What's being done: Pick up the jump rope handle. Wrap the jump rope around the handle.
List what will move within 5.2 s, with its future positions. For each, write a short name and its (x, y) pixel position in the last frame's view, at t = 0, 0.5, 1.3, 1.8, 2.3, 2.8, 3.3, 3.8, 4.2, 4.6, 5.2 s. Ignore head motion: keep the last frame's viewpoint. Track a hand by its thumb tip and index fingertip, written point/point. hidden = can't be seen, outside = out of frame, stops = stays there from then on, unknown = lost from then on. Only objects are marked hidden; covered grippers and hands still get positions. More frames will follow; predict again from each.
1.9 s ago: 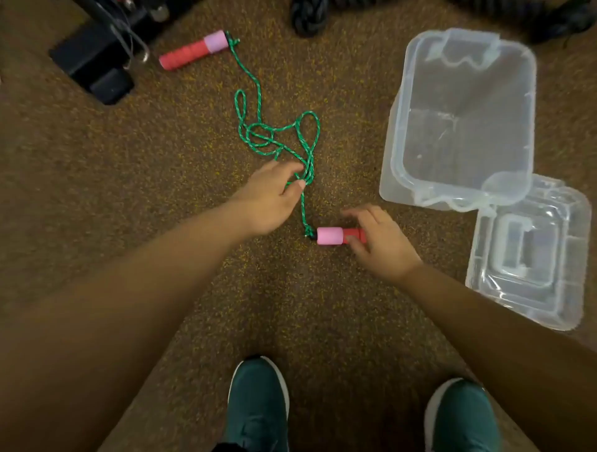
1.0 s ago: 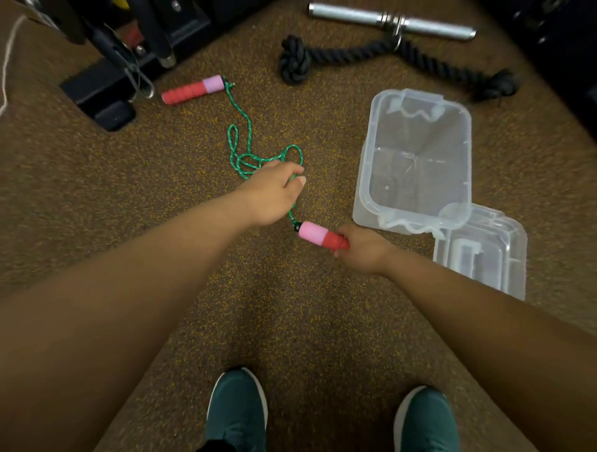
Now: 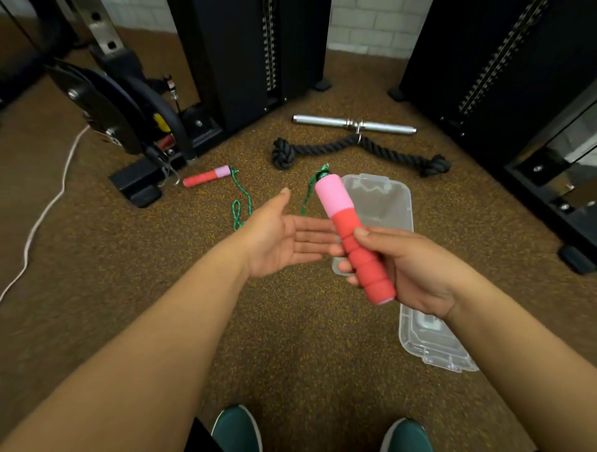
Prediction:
green jump rope with red and pink handles: (331, 194) (298, 244) (301, 266) (303, 287) (297, 248) (304, 261) (314, 269) (309, 270) (316, 245) (333, 258) (302, 230)
left hand: (291, 191)/(334, 234) (284, 175)/(340, 207) (325, 203)/(360, 216) (347, 227)/(380, 260) (297, 177)/(334, 192) (328, 192)/(356, 257) (342, 187)/(316, 220) (344, 198)/(321, 228) (339, 176)/(341, 197) (360, 195)/(392, 217) (300, 156)/(327, 149)
right hand: (352, 237)/(331, 235) (332, 320)/(308, 289) (334, 319)/(318, 280) (353, 231)/(343, 234) (320, 268)/(329, 281) (351, 207)/(343, 225) (343, 213)/(328, 237) (340, 229)/(330, 235) (362, 203)/(355, 210) (362, 203)/(349, 202) (347, 240)/(333, 253)

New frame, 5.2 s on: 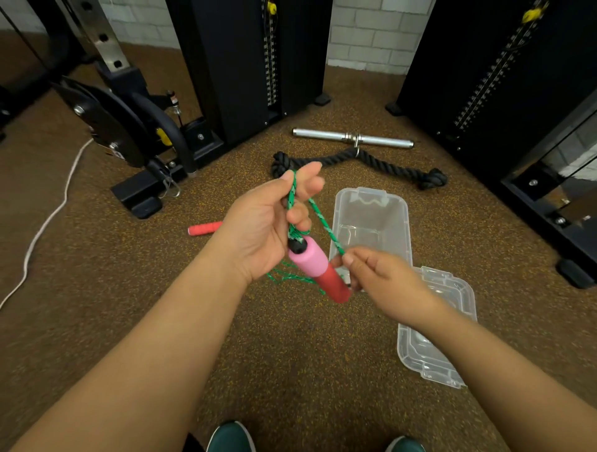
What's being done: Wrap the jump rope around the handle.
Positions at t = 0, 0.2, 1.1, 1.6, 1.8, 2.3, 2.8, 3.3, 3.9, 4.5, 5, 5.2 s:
green jump rope with red and pink handles: (298, 246) (295, 245) (300, 293) (307, 269) (305, 265) (297, 260) (300, 257) (297, 287) (304, 252) (308, 261) (322, 210) (296, 219)
left hand: (297, 176)/(323, 170) (293, 181)/(309, 171) (347, 216)/(350, 239) (303, 179)/(316, 190) (291, 177)/(315, 178) (278, 174)/(299, 173) (310, 195)/(323, 194) (351, 226)/(367, 249) (301, 182)/(324, 181) (331, 212)/(347, 210) (327, 208)/(327, 232) (301, 187)/(304, 208)
right hand: (343, 257)/(329, 269) (323, 271)/(336, 288) (370, 201)/(360, 222) (362, 221)/(348, 237) (350, 232)/(338, 252) (345, 243)/(349, 248) (322, 244)/(318, 255) (361, 212)/(355, 233) (324, 253)/(324, 278) (337, 231)/(338, 258) (360, 228)/(357, 248) (357, 263)/(338, 257)

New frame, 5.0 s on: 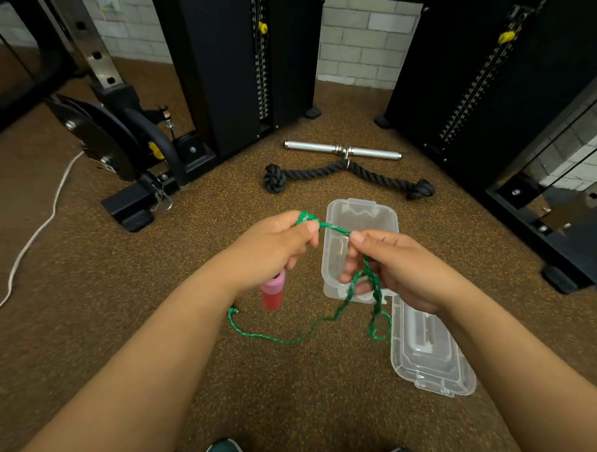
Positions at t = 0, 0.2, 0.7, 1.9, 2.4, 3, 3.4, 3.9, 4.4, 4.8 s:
green jump rope with red and pink handles: (312, 224) (288, 233) (279, 232) (295, 255) (330, 241) (295, 246) (314, 255) (310, 239) (304, 262) (288, 244)
left hand: (318, 222)/(318, 245) (292, 202)/(295, 222) (280, 194)/(286, 214) (287, 189)/(328, 199) (329, 229)/(318, 256) (287, 192)/(290, 212) (317, 211)/(317, 232) (312, 216)/(312, 234) (311, 208)/(312, 223) (279, 189)/(284, 204)
right hand: (349, 241)/(347, 260) (347, 276)/(329, 269) (366, 231)/(350, 233) (320, 258)/(319, 271) (334, 230)/(335, 259) (348, 272)/(344, 270) (326, 258)/(322, 223) (348, 252)/(333, 254) (362, 228)/(348, 242) (356, 246)/(345, 249)

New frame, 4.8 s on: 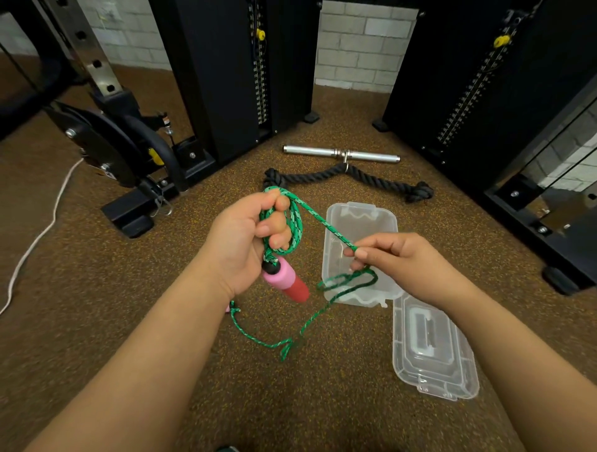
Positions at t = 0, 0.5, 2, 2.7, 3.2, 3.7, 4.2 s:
green jump rope with red and pink handles: (287, 250) (296, 257) (310, 262) (294, 251) (257, 231) (256, 228) (307, 263)
left hand: (278, 194)/(283, 210) (290, 202)/(294, 215) (328, 223)/(341, 251) (293, 193)/(303, 209) (241, 172)/(253, 182) (240, 171)/(252, 181) (316, 204)/(324, 223)
right hand: (356, 251)/(344, 254) (379, 253)/(366, 257) (333, 236)/(328, 254) (353, 235)/(335, 241) (342, 266)/(335, 273) (353, 291)/(362, 275) (333, 239)/(323, 205)

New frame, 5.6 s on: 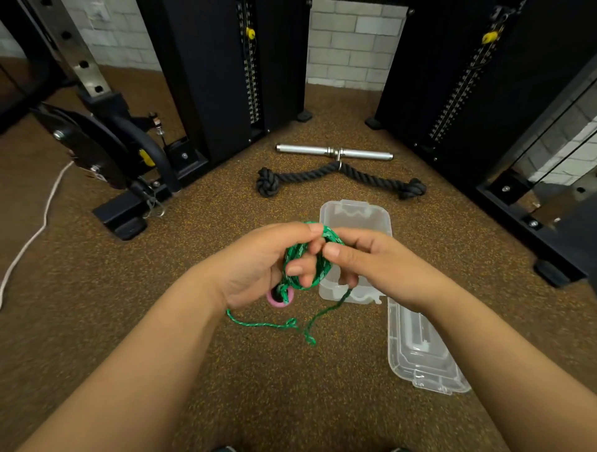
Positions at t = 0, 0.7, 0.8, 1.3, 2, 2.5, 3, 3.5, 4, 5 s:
green jump rope with red and pink handles: (304, 283) (310, 273) (312, 268) (311, 267) (292, 244) (312, 256) (293, 240) (268, 230) (301, 219) (259, 218)
left hand: (323, 231)/(321, 255) (323, 215)/(316, 247) (318, 207)/(322, 238) (330, 210)/(357, 221) (298, 214)/(302, 241) (327, 236)/(348, 250) (281, 185)/(315, 187) (263, 181)/(289, 172) (317, 217)/(315, 243) (230, 165)/(242, 184)
right hand: (318, 248)/(301, 248) (321, 246)/(313, 251) (324, 239)/(310, 241) (328, 231)/(317, 248) (316, 238)/(304, 253) (343, 217)/(336, 231) (346, 226)/(328, 242) (293, 272)/(302, 298) (342, 213)/(328, 240) (359, 231)/(350, 251)

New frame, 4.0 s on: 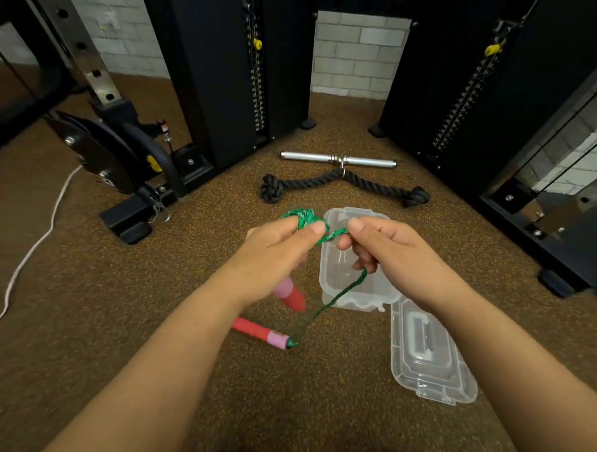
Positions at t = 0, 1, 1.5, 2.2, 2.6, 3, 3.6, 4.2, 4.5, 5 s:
green jump rope with red and pink handles: (308, 227) (266, 226) (314, 258) (287, 251) (301, 253) (324, 274) (289, 236) (291, 243) (285, 238) (324, 270)
left hand: (323, 225)/(322, 251) (240, 174)/(251, 193) (313, 206)/(316, 230) (274, 190)/(305, 193) (296, 199)/(321, 230) (343, 239)/(357, 275) (275, 192)/(306, 192) (268, 180)/(319, 198) (257, 176)/(316, 226) (335, 215)/(332, 263)
right hand: (348, 222)/(334, 248) (364, 240)/(355, 259) (347, 241)/(332, 249) (310, 272)/(309, 293) (330, 244)/(316, 256) (368, 214)/(358, 205) (315, 269)/(311, 292) (309, 274)/(300, 287) (305, 275)/(297, 287) (344, 224)/(332, 236)

